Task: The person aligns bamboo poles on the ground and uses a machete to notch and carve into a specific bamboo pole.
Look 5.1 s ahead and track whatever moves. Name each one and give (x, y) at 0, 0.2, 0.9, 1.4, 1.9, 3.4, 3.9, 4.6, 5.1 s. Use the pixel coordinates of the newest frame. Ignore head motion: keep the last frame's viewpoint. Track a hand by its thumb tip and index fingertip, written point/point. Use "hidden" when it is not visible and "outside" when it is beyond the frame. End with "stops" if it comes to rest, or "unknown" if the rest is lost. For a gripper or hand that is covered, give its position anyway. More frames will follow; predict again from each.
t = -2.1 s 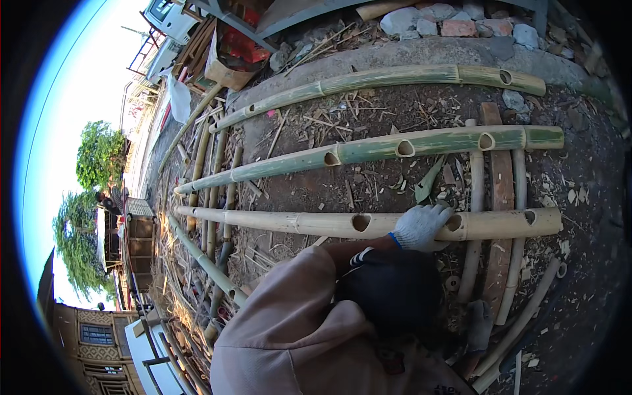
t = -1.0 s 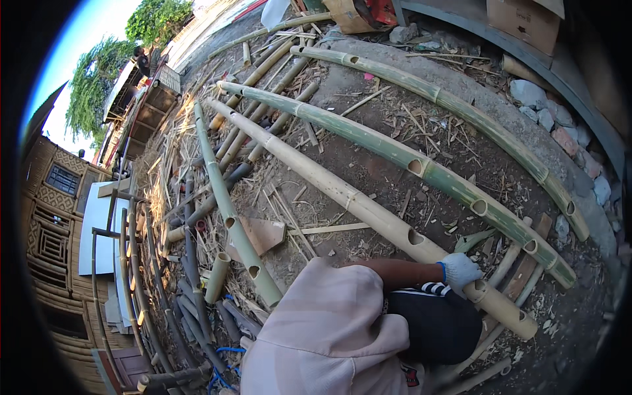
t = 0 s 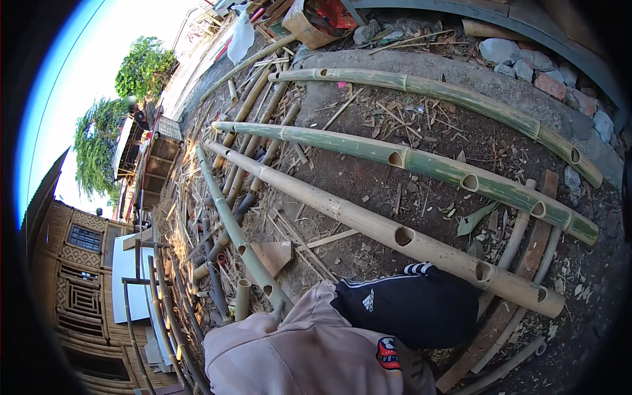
pale green bamboo pole with holes: (233, 229) (233, 229) (248, 191) (293, 184) (319, 216) (389, 233) stops
thick tan bamboo pole with holes: (355, 217) (355, 217) (355, 217) (355, 217) (355, 217) (355, 217) (355, 217) (400, 204) (415, 211)
long green and cream bamboo pole with holes: (380, 152) (380, 152) (380, 152) (380, 152) (380, 152) (380, 152) (380, 152) (380, 152) (405, 162)
left hand: (271, 306)/(254, 306) (281, 320)/(267, 321) (275, 195)/(285, 197) (398, 186)/(409, 195) (341, 221)/(360, 237) (326, 186)/(338, 189) (323, 181)/(334, 182) (372, 208)/(373, 174) (386, 180)/(382, 150)
right hand: (446, 355)/(447, 347) (444, 361)/(446, 352) (446, 374)/(447, 362) (499, 234)/(510, 207) (453, 278)/(458, 269) (516, 286)/(521, 290) (512, 284)/(517, 290) (519, 289)/(522, 292) (521, 292)/(522, 296)

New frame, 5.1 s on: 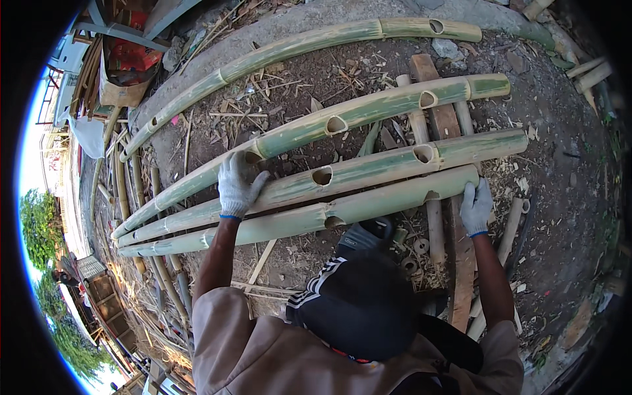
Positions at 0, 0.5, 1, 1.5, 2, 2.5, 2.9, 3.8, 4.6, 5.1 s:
pale green bamboo pole with holes: (301, 220) (305, 221) (301, 217) (304, 218) (270, 212) stops
thick tan bamboo pole with holes: (311, 184) (311, 184) (311, 184) (311, 184) (342, 163) (339, 152) (346, 152) (333, 160) (264, 184) (266, 181)
long green and cream bamboo pole with holes: (276, 141) (276, 151) (272, 157) (295, 145) (309, 124) (311, 116) (314, 116) (347, 111) (276, 148) (279, 146)
left hand: (267, 173)/(245, 149) (249, 174)/(240, 151) (236, 178)/(230, 162) (277, 159)/(271, 146) (298, 158)/(285, 138) (294, 150)/(281, 128) (299, 149)/(288, 133) (373, 128)/(360, 113) (402, 127)/(381, 108) (412, 124)/(390, 108)
right hand: (469, 180)/(473, 181) (467, 183)/(471, 184) (464, 178)/(470, 183) (463, 167)/(465, 175) (484, 125)/(474, 125) (471, 107)/(476, 127) (488, 117)/(476, 113) (479, 121)/(467, 123) (492, 123)/(481, 119) (490, 120)/(482, 119)

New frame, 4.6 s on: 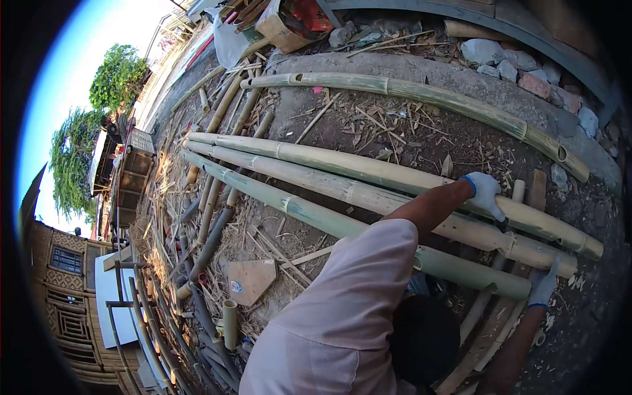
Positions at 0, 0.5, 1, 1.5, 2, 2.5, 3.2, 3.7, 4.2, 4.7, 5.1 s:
pale green bamboo pole with holes: (331, 222) (331, 222) (331, 222) (400, 249) (387, 245) (379, 239) (388, 239) (401, 249) (410, 250) (405, 245) (405, 246)
thick tan bamboo pole with holes: (360, 195) (364, 193) (435, 213) stops
long green and cream bamboo pole with holes: (380, 173) (382, 173) (420, 184) (449, 195) (445, 190) (430, 186) (441, 186) (453, 187) (467, 186) (455, 184) (457, 185)
left hand: (498, 222)/(490, 197) (506, 223)/(496, 201) (504, 220)/(503, 196) (425, 198)/(427, 168) (427, 193)/(428, 167) (438, 193)/(435, 169) (445, 192)/(443, 168) (423, 183)/(424, 162) stops
right hand: (556, 258)/(550, 251) (556, 255)/(550, 252) (548, 271)/(544, 268) (512, 294)/(513, 290) (506, 295)/(505, 290) (514, 299)/(514, 295) (515, 301)/(517, 295) (507, 291)/(506, 292) (508, 284)/(505, 295) (510, 283)/(506, 290) (510, 283)/(508, 288)

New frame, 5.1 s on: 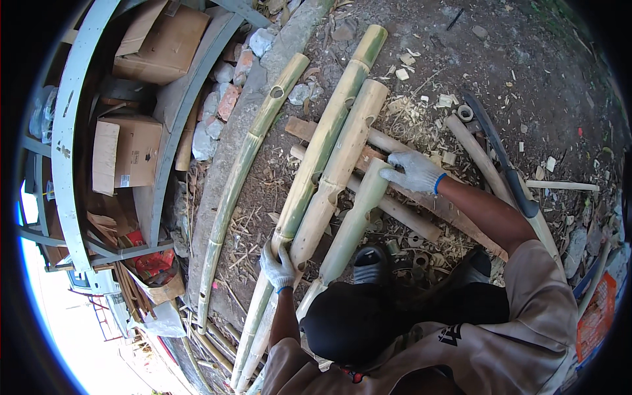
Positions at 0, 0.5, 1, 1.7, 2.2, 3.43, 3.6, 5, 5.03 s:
pale green bamboo pole with holes: (326, 276) (326, 277) (319, 292) (331, 283) (325, 282) (314, 297) (320, 294) stops
long green and cream bamboo pole with holes: (294, 209) (294, 211) (285, 234) (280, 251) (291, 225) (294, 212) (294, 211) (286, 234) (282, 242)
right hand: (382, 171)/(395, 166) (384, 171)/(399, 167) (389, 164)/(403, 164) (397, 148)/(404, 152) (388, 164)/(399, 160) (373, 221)/(376, 207) (368, 210)/(374, 202) (378, 149)/(377, 147) (386, 130)/(385, 127)

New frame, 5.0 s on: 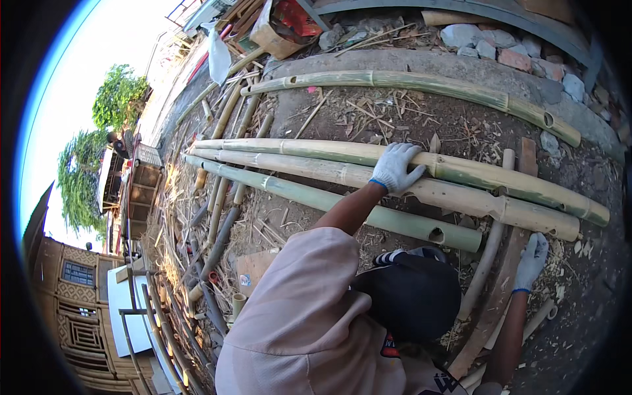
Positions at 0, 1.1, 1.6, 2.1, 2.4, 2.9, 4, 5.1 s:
thick tan bamboo pole with holes: (360, 178) (360, 178) (360, 178) (360, 178) (360, 178) (360, 178) (360, 178) (460, 194)
long green and cream bamboo pole with holes: (400, 159) (423, 162) (431, 164) (420, 163) (415, 160) (428, 162) (452, 151) (458, 129)
left hand: (413, 163)/(407, 145) (401, 162)/(397, 143) (402, 161)/(399, 144) (402, 161)/(399, 144) (407, 157)/(404, 142) (403, 156)/(399, 141) (403, 152)/(395, 132) (433, 179)/(434, 168)
right hand: (527, 230)/(528, 227) (556, 201)/(552, 201) (543, 230)/(537, 229) (505, 241)/(520, 234) (509, 241)/(521, 238) (506, 240)/(518, 237) (501, 233)/(515, 227) (528, 281)/(538, 280)

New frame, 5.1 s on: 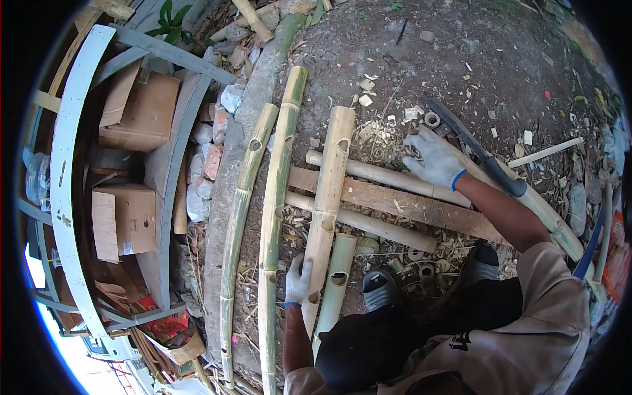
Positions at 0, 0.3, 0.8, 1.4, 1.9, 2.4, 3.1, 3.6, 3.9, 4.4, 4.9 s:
left hand: (308, 260)/(302, 254) (311, 260)/(308, 257) (322, 263)/(310, 261) (319, 265)/(307, 265) (321, 266)/(305, 267) stops
right hand: (408, 159)/(410, 142) (463, 142)/(471, 127) (467, 150)/(471, 134) stops

